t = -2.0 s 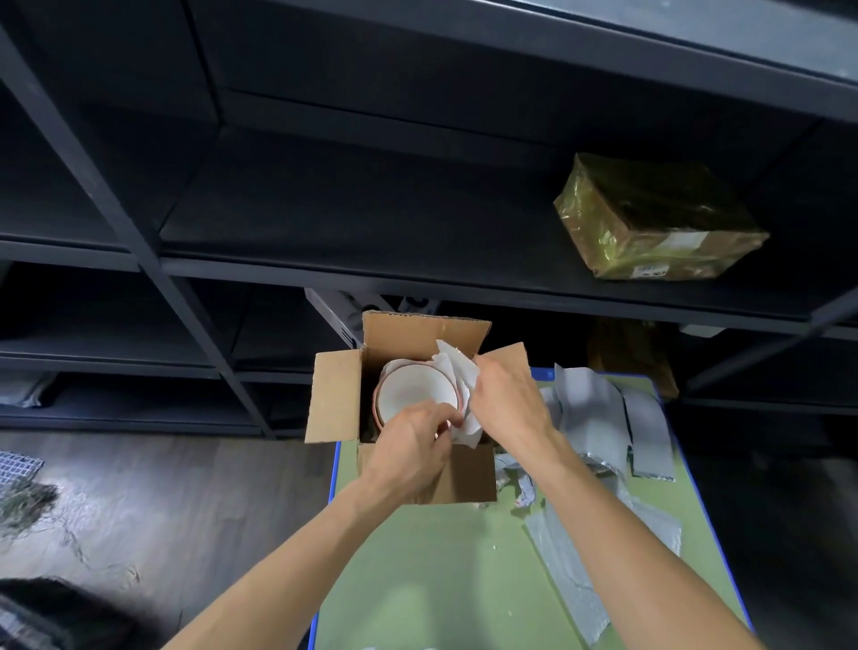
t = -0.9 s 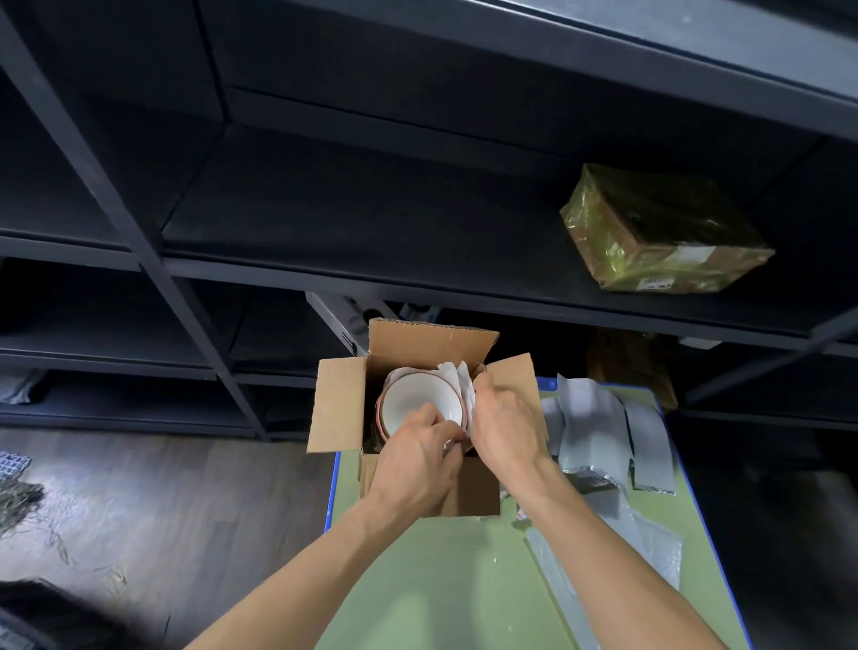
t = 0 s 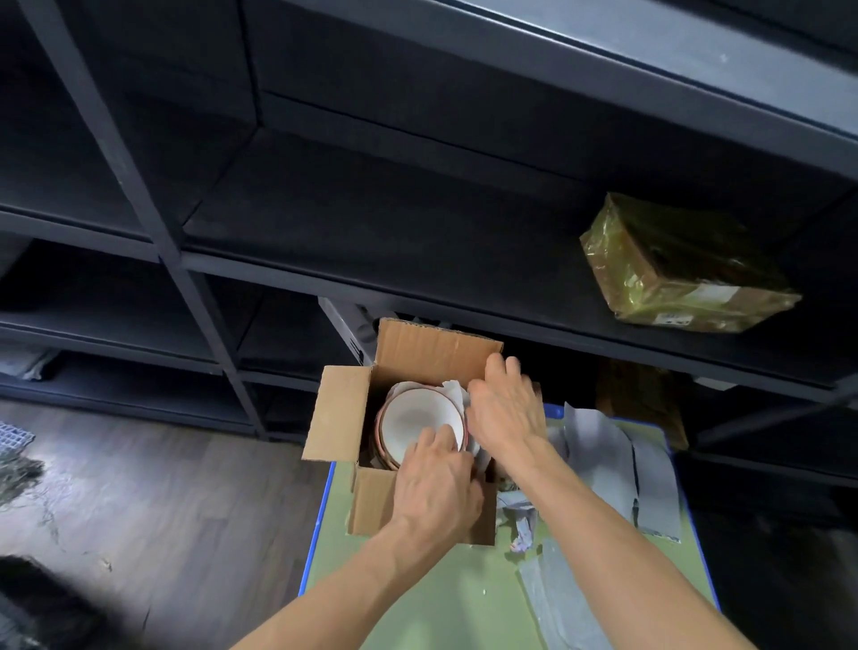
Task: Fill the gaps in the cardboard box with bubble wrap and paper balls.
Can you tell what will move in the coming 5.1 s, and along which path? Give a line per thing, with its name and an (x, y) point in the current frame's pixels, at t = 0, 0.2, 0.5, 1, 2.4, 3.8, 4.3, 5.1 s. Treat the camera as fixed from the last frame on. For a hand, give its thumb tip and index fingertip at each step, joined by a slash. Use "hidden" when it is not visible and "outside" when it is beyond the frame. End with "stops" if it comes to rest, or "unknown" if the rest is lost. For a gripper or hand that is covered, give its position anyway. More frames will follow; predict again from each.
left hand: (468, 470)/(461, 472) (460, 469)/(462, 472) (441, 512)/(455, 488) (439, 453)/(451, 453) (458, 466)/(443, 470) (449, 460)/(440, 471) (440, 465)/(441, 464) (538, 595)/(530, 590)
right hand: (473, 395)/(481, 405) (473, 407)/(473, 407) (480, 402)/(477, 409) (480, 398)/(472, 397) (505, 462)/(487, 457) (503, 461)/(477, 450) (492, 446)/(488, 423) (562, 600)/(562, 576)

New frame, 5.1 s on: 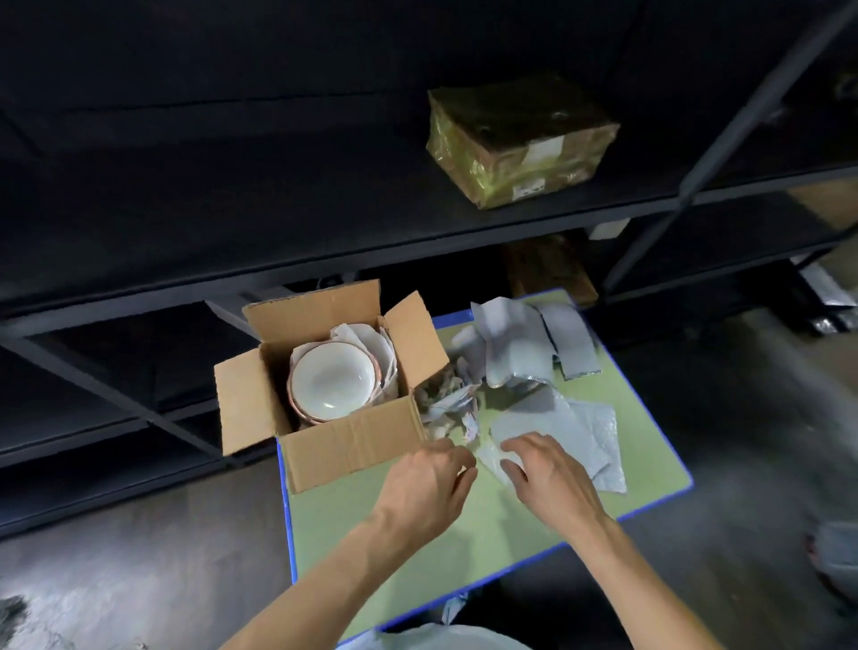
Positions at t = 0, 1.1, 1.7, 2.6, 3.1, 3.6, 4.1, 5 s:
rounded white bubble wrap piece: (552, 426) (577, 436) (553, 426) (211, 402) (257, 391) (272, 397) (267, 358) (268, 345)
left hand: (473, 462)/(471, 463) (537, 447)/(521, 421) (505, 405)/(499, 424) (147, 386)/(175, 392) (222, 356)/(227, 359) (254, 333)/(244, 335) (255, 347)/(241, 360) (248, 364)/(248, 369)
right hand: (504, 458)/(502, 441) (620, 438)/(602, 431) (576, 395)/(568, 383) (324, 388)/(302, 372) (286, 396)/(268, 386) (309, 345)/(298, 315) (296, 330)/(278, 333) (302, 318)/(273, 325)

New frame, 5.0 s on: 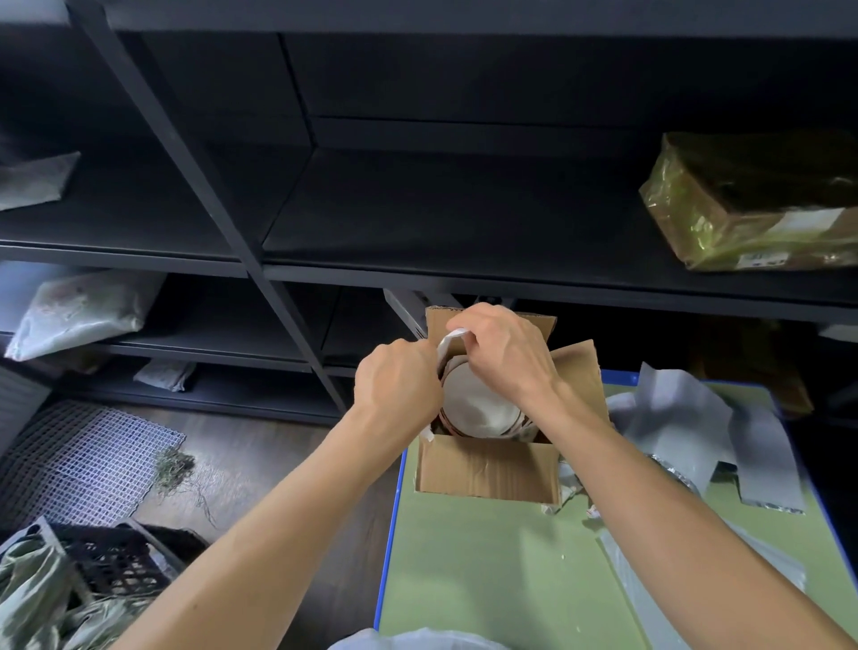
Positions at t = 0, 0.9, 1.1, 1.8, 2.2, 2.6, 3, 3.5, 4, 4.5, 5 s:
rounded white bubble wrap piece: (445, 351) (442, 365) (432, 376) (440, 375) (448, 365) (448, 366) (451, 365) (454, 364) (454, 362) (449, 366) (445, 374)
left hand: (422, 361)/(420, 365) (425, 371)/(424, 367) (411, 373)/(405, 372) (420, 382)/(422, 374) (431, 363)/(427, 366) (428, 365)/(430, 368) (424, 373)/(430, 370) (428, 364)/(431, 373) (432, 361)/(430, 376) (434, 370)/(426, 384) (493, 429)/(481, 441)
right hand: (477, 334)/(449, 332) (470, 354)/(446, 351) (461, 357)/(440, 355) (457, 371)/(441, 368) (474, 361)/(461, 354) (476, 364)/(459, 362) (463, 377)/(450, 372) (480, 375)/(470, 367) (495, 364)/(483, 356) (560, 406)/(539, 396) (552, 420)/(543, 420)

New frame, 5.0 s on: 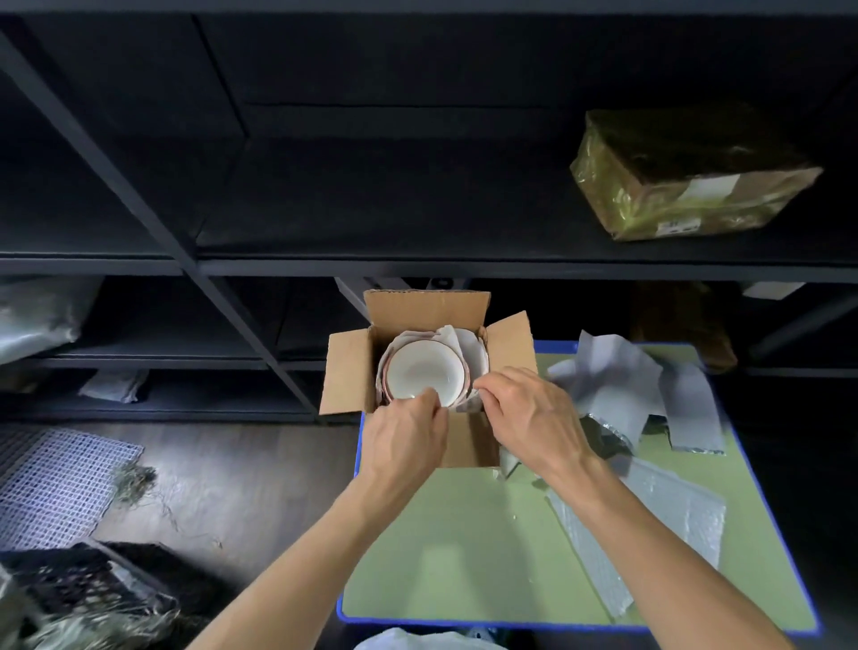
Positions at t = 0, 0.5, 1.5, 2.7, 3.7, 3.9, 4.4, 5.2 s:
rectangular white bubble wrap sheet: (594, 552) (594, 552) (637, 544) (603, 458) (407, 353) (395, 342) (404, 344) (387, 346)
left hand: (434, 403)/(424, 416) (415, 376)/(407, 391) (610, 525)/(599, 476) (549, 432)/(542, 438) (369, 367)/(387, 364) (354, 350)/(371, 342) (366, 329)/(376, 295) (405, 365)/(372, 263)
right hand: (488, 389)/(480, 389) (461, 388)/(461, 393) (670, 567)/(701, 536) (643, 446)/(639, 440) (451, 335)/(462, 292) (440, 355)/(444, 321) (441, 344)/(440, 342) (420, 340)/(422, 332)

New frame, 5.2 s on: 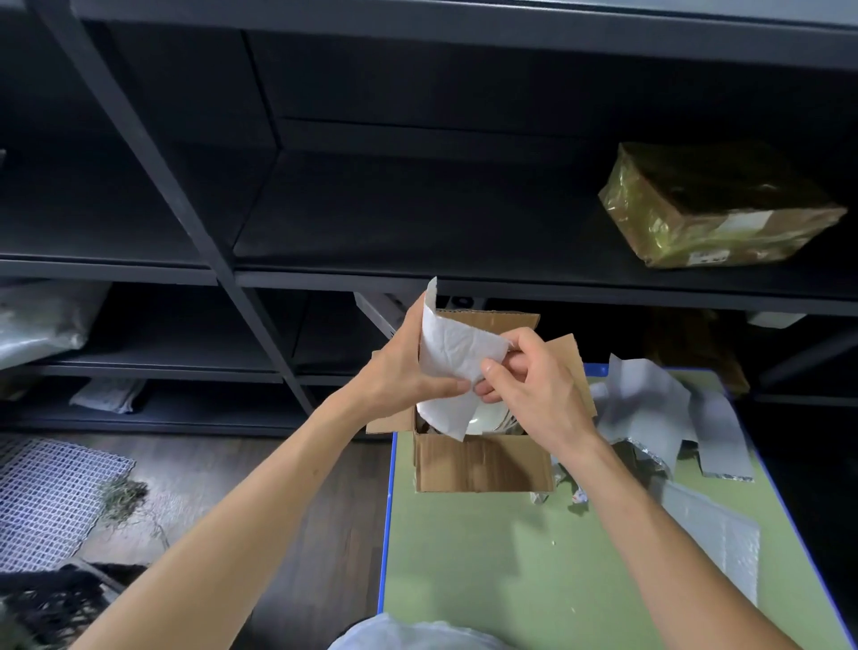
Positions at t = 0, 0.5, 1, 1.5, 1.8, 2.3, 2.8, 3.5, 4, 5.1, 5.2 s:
rectangular white bubble wrap sheet: (453, 366) (445, 364) (451, 367) (437, 373) (456, 366) (460, 360) (458, 368) (460, 360) (440, 364) (431, 367) (431, 371)
left hand: (471, 386)/(438, 282) (468, 349)/(447, 284) (463, 305)/(446, 277) (455, 309)/(439, 320) (470, 299)/(447, 311) (427, 346)/(436, 311) (423, 343)/(437, 337) (426, 330)/(428, 307) (450, 312)/(433, 324) (407, 336)/(411, 357) (410, 337)/(412, 359)
right hand: (489, 362)/(491, 354) (477, 363)/(480, 374) (481, 378)/(480, 378) (458, 396)/(458, 391) (483, 377)/(486, 374) (486, 379)/(489, 371) (480, 385)/(482, 396) (482, 380)/(480, 381) (448, 386)/(451, 387) (441, 408)/(430, 398) (441, 408)/(430, 408)

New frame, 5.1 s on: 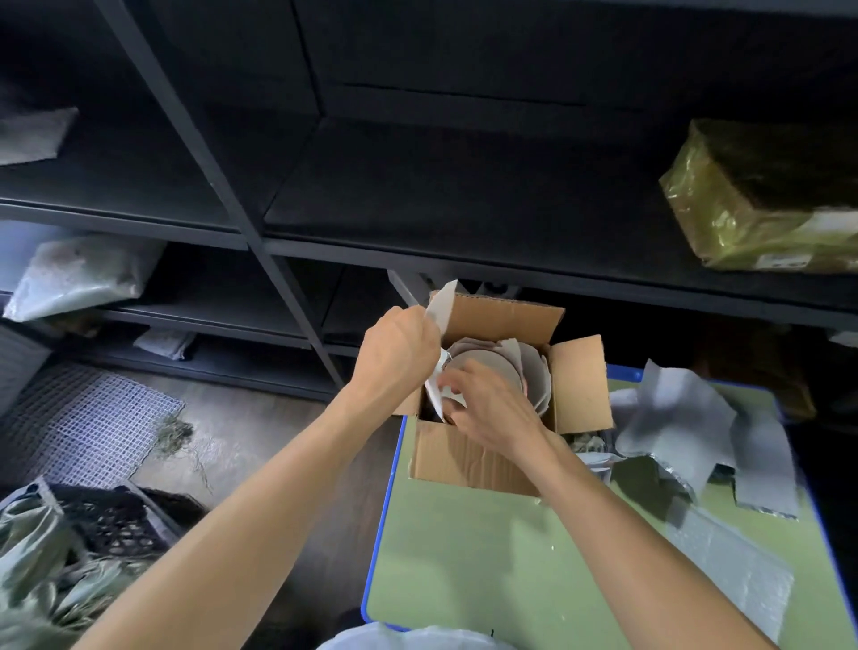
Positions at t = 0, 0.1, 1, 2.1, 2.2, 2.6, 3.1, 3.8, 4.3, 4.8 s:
rectangular white bubble wrap sheet: (438, 355) (439, 359) (443, 374) (435, 380) (433, 381) (434, 390) (433, 391) (436, 396) stops
left hand: (416, 321)/(416, 343) (419, 322)/(418, 344) (443, 333)/(426, 350) (418, 346)/(420, 353) (420, 346)/(422, 350) (430, 345)/(427, 351) (423, 345)/(422, 353) (438, 345)/(429, 355) (432, 351)/(428, 360) (439, 346)/(430, 353)
right hand: (446, 397)/(436, 386) (446, 398)/(435, 396) (437, 397)/(460, 413) (422, 403)/(438, 411) (435, 401)/(443, 414) (451, 398)/(456, 406) (446, 411)/(441, 419) (476, 410)/(461, 414) (477, 409)/(463, 414) (483, 410)/(467, 415)

